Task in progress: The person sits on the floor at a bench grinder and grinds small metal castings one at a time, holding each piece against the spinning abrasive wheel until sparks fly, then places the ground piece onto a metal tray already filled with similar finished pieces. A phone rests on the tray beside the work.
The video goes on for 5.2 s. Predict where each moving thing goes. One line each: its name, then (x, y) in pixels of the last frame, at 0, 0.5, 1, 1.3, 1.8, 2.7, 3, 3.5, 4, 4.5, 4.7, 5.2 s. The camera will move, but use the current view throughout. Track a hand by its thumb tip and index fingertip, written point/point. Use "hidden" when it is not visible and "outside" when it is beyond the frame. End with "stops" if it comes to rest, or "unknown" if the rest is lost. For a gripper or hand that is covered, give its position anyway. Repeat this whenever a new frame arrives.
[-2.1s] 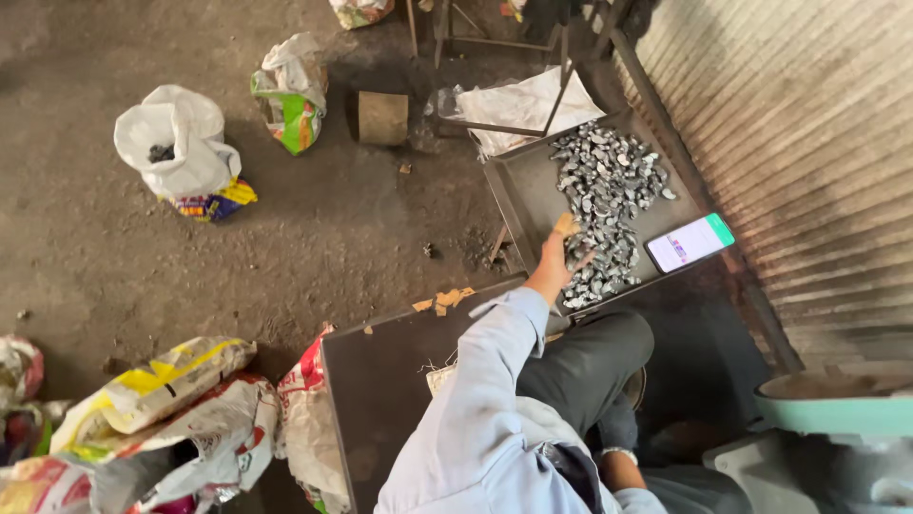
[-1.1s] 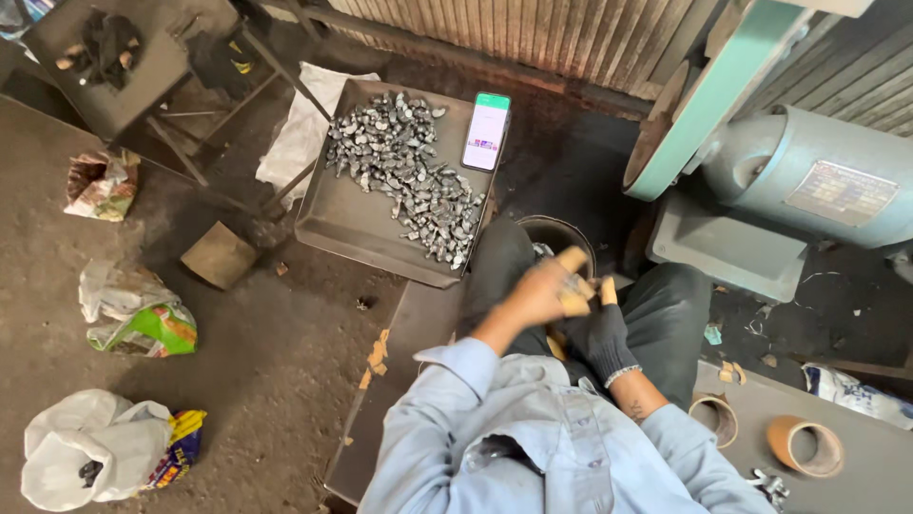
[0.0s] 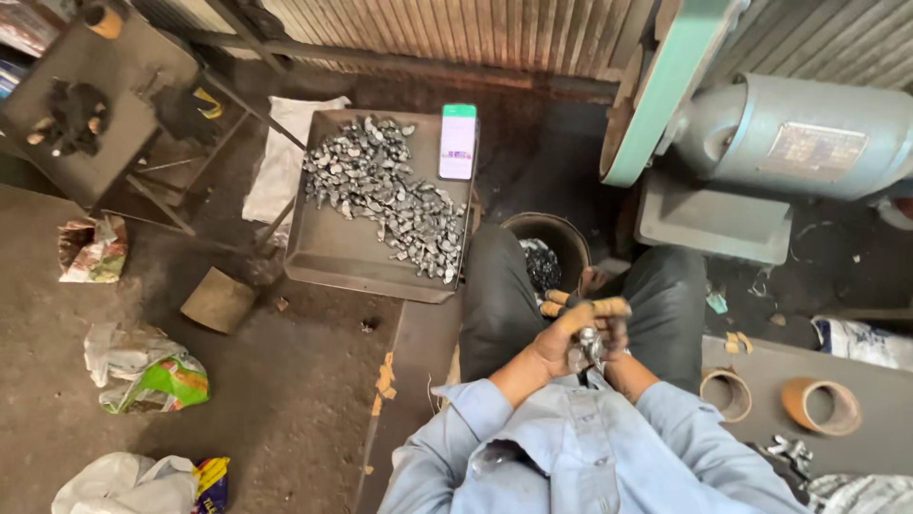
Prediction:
handful of small metal castings: (586, 347) (547, 350) (487, 292) (451, 257) (553, 352) (579, 243) (573, 244) (561, 244) (571, 254) hidden hidden hidden
small metal casting: hidden hidden (540, 288) (540, 291) (577, 294) (598, 209) (594, 237) (585, 202) (591, 234) (598, 207) (601, 209) (582, 196)
left hand: (593, 306)/(614, 316) (554, 309)/(567, 302) (469, 144)/(455, 111) (452, 207)/(455, 208) (581, 313)/(584, 302) (590, 210)/(592, 216) (580, 252)/(579, 254) (583, 207)/(581, 192) (595, 254)/(592, 243) (596, 227)/(599, 216) (595, 224)/(596, 215) (577, 186)/(576, 184)
right hand: (577, 286)/(558, 273) (544, 299)/(534, 290) (545, 292)/(536, 286) (542, 293)/(537, 288) (574, 286)/(575, 277) (581, 211)/(578, 210) (601, 243)/(617, 213) (588, 214)/(577, 209) (594, 237)/(589, 233) (596, 207)/(593, 211) (594, 209)/(600, 212) (581, 205)/(575, 207)

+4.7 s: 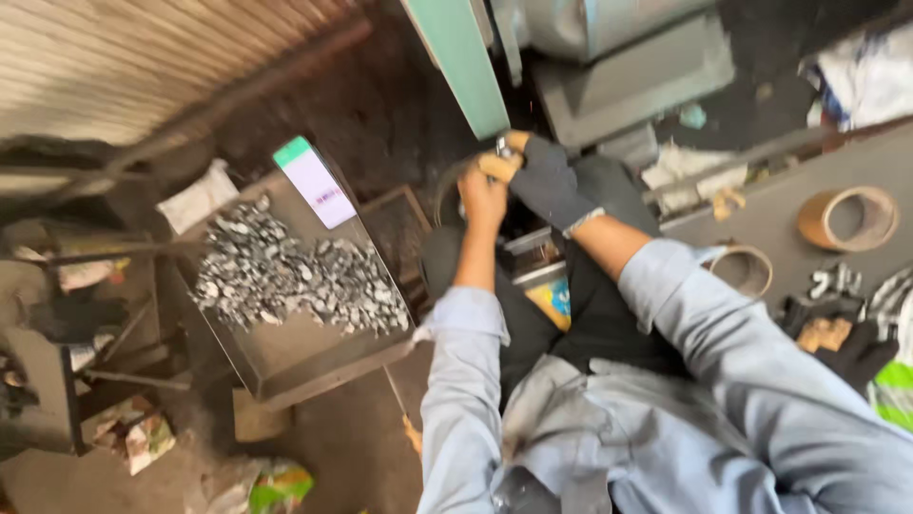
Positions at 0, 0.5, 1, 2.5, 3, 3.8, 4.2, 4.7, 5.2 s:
handful of small metal castings: hidden hidden hidden hidden hidden (499, 174) (498, 226) (501, 216) (505, 206)
small metal casting: (504, 147) (475, 147) hidden hidden hidden hidden hidden hidden hidden
small metal casting: hidden hidden hidden (520, 182) (468, 151) (503, 143) (495, 160) (457, 168) hidden
left hand: (510, 163)/(505, 152) (465, 137)/(464, 132) (500, 184)/(463, 159) (527, 191)/(508, 171) (471, 168)/(470, 160) (520, 158)/(513, 145) (488, 170)/(486, 155) (454, 154)/(435, 145) (553, 232)/(557, 239)
right hand: (493, 161)/(504, 154) (479, 164)/(475, 168) (486, 196)/(479, 201) (523, 172)/(513, 180) (483, 192)/(469, 170) (500, 159)/(506, 149) (503, 169)/(492, 178) (488, 230)/(464, 195) (543, 229)/(532, 220)

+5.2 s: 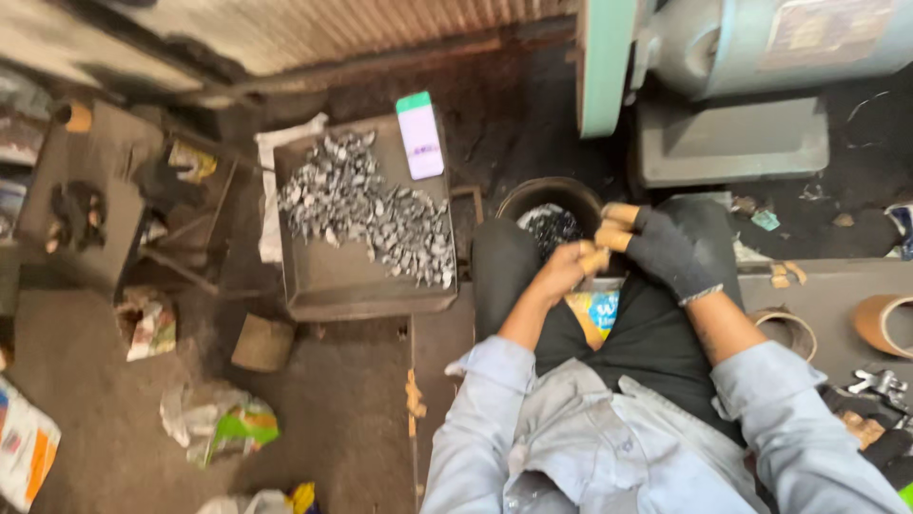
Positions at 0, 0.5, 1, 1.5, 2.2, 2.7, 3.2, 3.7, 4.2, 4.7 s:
small metal casting: hidden (590, 159) (581, 196) (583, 170) (598, 171) (592, 168) (580, 171) (553, 170) (594, 193) hidden
left hand: (613, 249)/(613, 257) (585, 170)/(596, 173) (577, 216)/(579, 222) (583, 176)/(576, 158) (612, 192)/(612, 188) (598, 187)/(597, 177) (570, 180)/(573, 170) (543, 154)/(550, 155) (572, 200)/(589, 205) (609, 238)/(622, 246)
right hand: (607, 238)/(599, 228) (575, 175)/(577, 182) (584, 219)/(592, 180) (583, 178)/(569, 179) (598, 177)/(595, 175) (588, 167)/(588, 170) (587, 178)/(574, 181) (561, 185)/(554, 187) (590, 204)/(584, 194) (609, 224)/(587, 207)

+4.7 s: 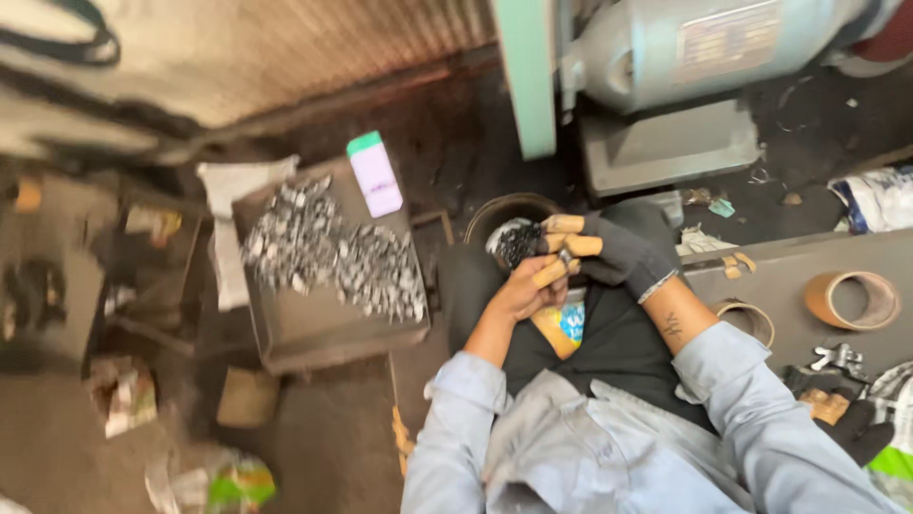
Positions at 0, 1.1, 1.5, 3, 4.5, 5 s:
small metal casting: (565, 256) (566, 195) (525, 179) (529, 178) hidden hidden
left hand: (568, 250)/(582, 256) (561, 222)/(549, 201) (514, 173)/(515, 160) (522, 175)/(521, 166) (565, 210)/(578, 215) (542, 203)/(552, 207)
right hand: (565, 238)/(542, 224) (556, 210)/(557, 212) (517, 198)/(517, 195) (535, 189)/(527, 192) (558, 208)/(543, 201) (536, 209)/(528, 193)

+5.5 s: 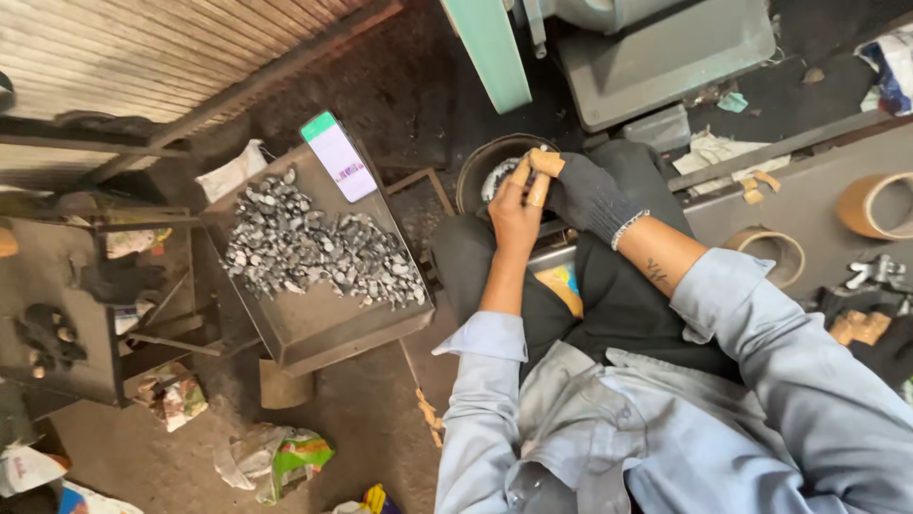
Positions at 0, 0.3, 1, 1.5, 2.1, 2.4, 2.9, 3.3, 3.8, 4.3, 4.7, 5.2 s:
small metal casting: (538, 151) (494, 127) (519, 120) (531, 125) (479, 125) hidden hidden hidden hidden hidden hidden hidden
small metal casting: hidden hidden hidden hidden hidden hidden hidden (511, 170) (521, 121) (532, 172) (537, 148) (514, 139)
left hand: (536, 167)/(518, 144) (475, 118)/(479, 108) (547, 130)/(546, 126) (533, 145)/(523, 126) (471, 116)/(464, 102) (368, 147)/(331, 130) (331, 192)/(301, 177) (501, 187)/(500, 181) (520, 125)/(532, 115) (534, 187)/(534, 186) (542, 158)/(527, 136) (529, 154)/(515, 142)
right hand: (540, 147)/(526, 154) (485, 155)/(483, 143) (519, 124)/(519, 138) (524, 133)/(519, 139) (493, 168)/(476, 138) (500, 194)/(506, 160) (494, 213)/(498, 185) (520, 172)/(510, 179) (507, 140)/(504, 136) (531, 173)/(530, 151) (541, 140)/(525, 151) (516, 157)/(506, 145)

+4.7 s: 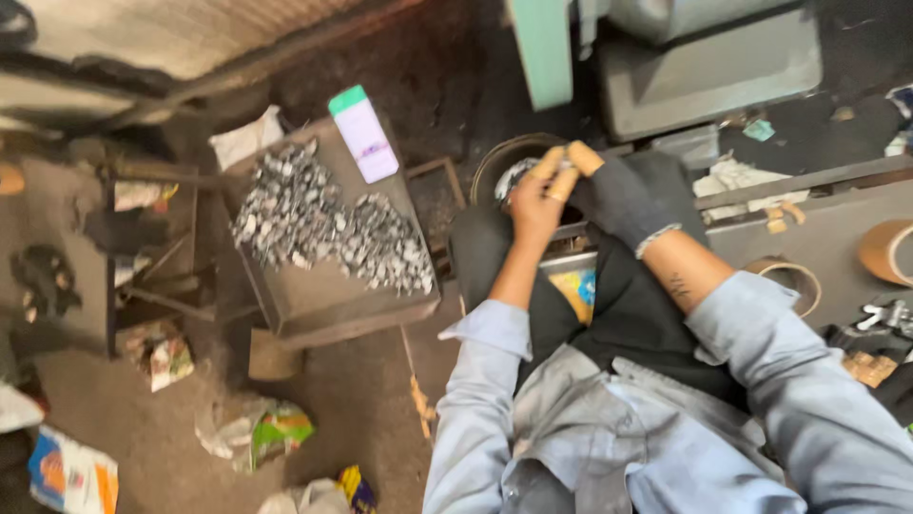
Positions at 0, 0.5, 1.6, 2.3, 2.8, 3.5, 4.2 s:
small metal casting: (565, 154) (544, 143) (559, 132) hidden hidden hidden hidden
small metal casting: hidden hidden hidden hidden (527, 177) (553, 128) (562, 145)
left hand: (568, 165)/(556, 141) (556, 159)/(544, 145) (562, 137)/(560, 118) (432, 180)/(421, 164) (529, 199)/(531, 189) (543, 137)/(554, 129) (556, 158)/(542, 136)
right hand: (571, 147)/(553, 156) (544, 161)/(535, 148) (566, 133)/(557, 137) (524, 184)/(527, 164) (533, 184)/(526, 188) (533, 141)/(542, 145) (563, 152)/(547, 155)

